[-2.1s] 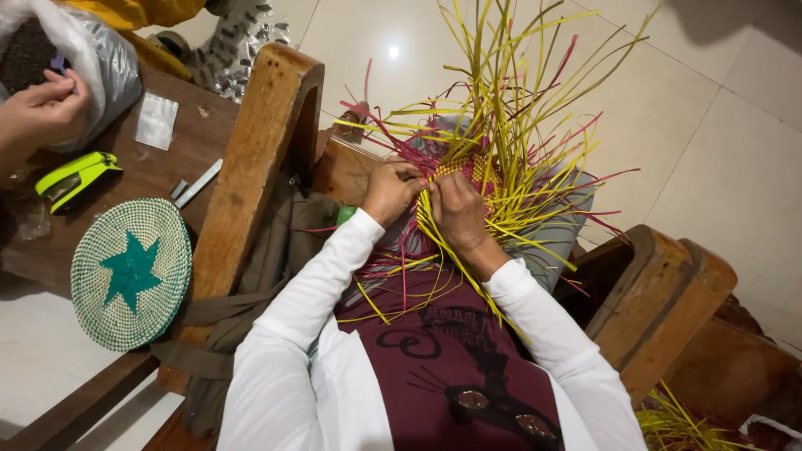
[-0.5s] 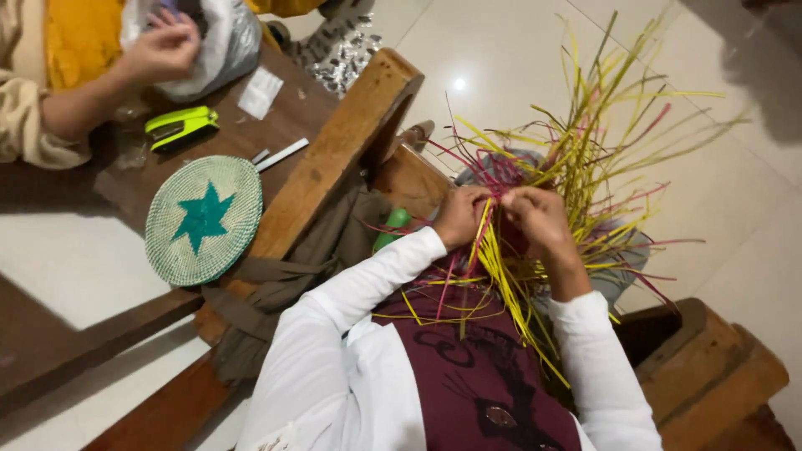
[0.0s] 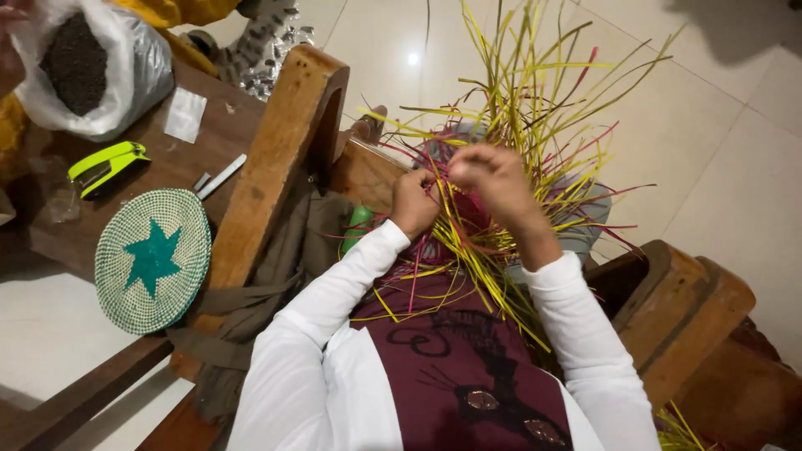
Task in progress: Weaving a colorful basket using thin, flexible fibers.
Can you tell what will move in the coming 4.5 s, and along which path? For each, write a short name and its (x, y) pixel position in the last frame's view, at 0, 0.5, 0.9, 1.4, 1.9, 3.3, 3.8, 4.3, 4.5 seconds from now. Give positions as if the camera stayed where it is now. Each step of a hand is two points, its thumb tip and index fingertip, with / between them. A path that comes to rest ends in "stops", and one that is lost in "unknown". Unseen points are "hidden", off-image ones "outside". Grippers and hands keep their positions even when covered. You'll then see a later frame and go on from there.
left hand: (438, 184)/(440, 186) (435, 175)/(434, 182) (433, 184)/(440, 189) (432, 180)/(439, 188) (429, 186)/(439, 183) (444, 186)/(438, 188) (441, 183)/(439, 194) (437, 185)/(438, 181) (432, 169)/(435, 159)
right hand: (453, 168)/(451, 160) (453, 198)/(444, 184) (453, 192)/(448, 182) (450, 184)/(448, 176) (439, 185)/(433, 172) (444, 217)/(443, 212) (449, 206)/(444, 207) stops

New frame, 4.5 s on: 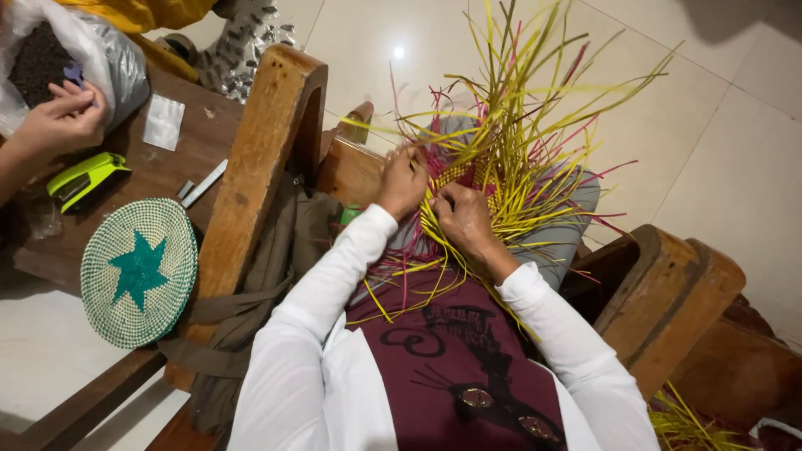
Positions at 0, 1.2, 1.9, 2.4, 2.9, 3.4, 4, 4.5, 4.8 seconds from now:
partly woven yellow and magenta basket: (461, 175) (479, 199) (472, 187) (482, 203) stops
bundle of yellow fibers: (679, 426) (679, 426) (613, 416) (689, 443) (665, 426) (656, 423) (593, 410) (585, 412) (585, 412)
single yellow fiber strand: hidden hidden hidden hidden hidden (606, 308) (485, 197) (547, 263) (503, 268)
left hand: (420, 163)/(423, 153) (449, 185)/(447, 181) (454, 191)/(447, 180) (579, 301)/(587, 296) (589, 305)/(597, 305) (603, 326)/(603, 318) (432, 74)/(433, 87) (534, 257)/(535, 262) (496, 258)/(503, 263)
right hand: (437, 202)/(436, 203) (519, 242)/(522, 245) (567, 396)/(583, 384) (609, 379)/(609, 375) (607, 373)/(612, 381) (608, 378)/(611, 386) (590, 400)/(590, 391) (567, 285)/(566, 270) (524, 251)/(513, 249)

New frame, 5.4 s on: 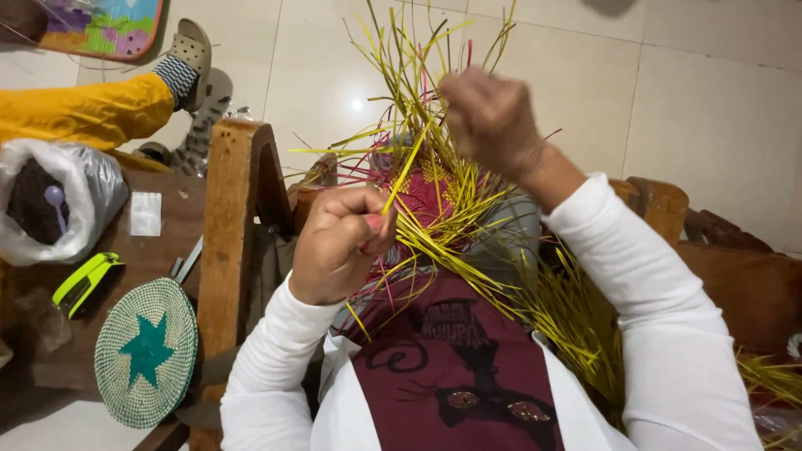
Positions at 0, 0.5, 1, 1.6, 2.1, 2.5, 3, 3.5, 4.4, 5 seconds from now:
single yellow fiber strand: (403, 173) (462, 202) (508, 225) (543, 260) (542, 269) (524, 263) (523, 260) (527, 274) (504, 246) (384, 196)
left hand: (377, 226)/(381, 236) (196, 277)/(212, 280) (504, 239)/(507, 245) (550, 304)/(543, 306) (537, 288)/(538, 289) (521, 274)/(524, 272) (514, 262)/(521, 263) (518, 277)/(527, 274) (515, 238)/(497, 220) (372, 222)/(374, 224)
right hand: (461, 96)/(443, 92) (629, 91)/(615, 89) (595, 120)/(586, 125) (658, 207)/(641, 236) outside (762, 434)/(787, 438) outside (660, 291)/(672, 262) (506, 245)/(498, 230) (398, 178)/(389, 177)

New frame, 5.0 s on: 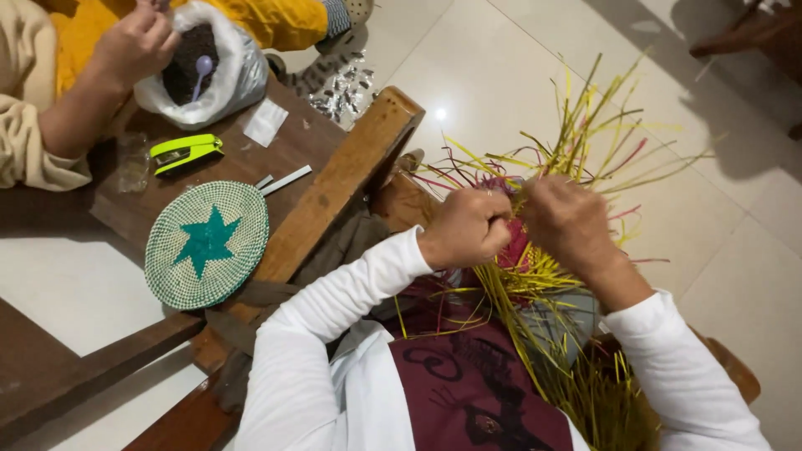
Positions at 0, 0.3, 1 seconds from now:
single yellow fiber strand: (516, 207) (537, 240) (509, 222)
left hand: (501, 225)/(500, 228) (479, 262)/(487, 269) (503, 229)/(511, 228)
right hand: (530, 197)/(525, 191) (689, 174)/(691, 172) (524, 227)/(530, 218)

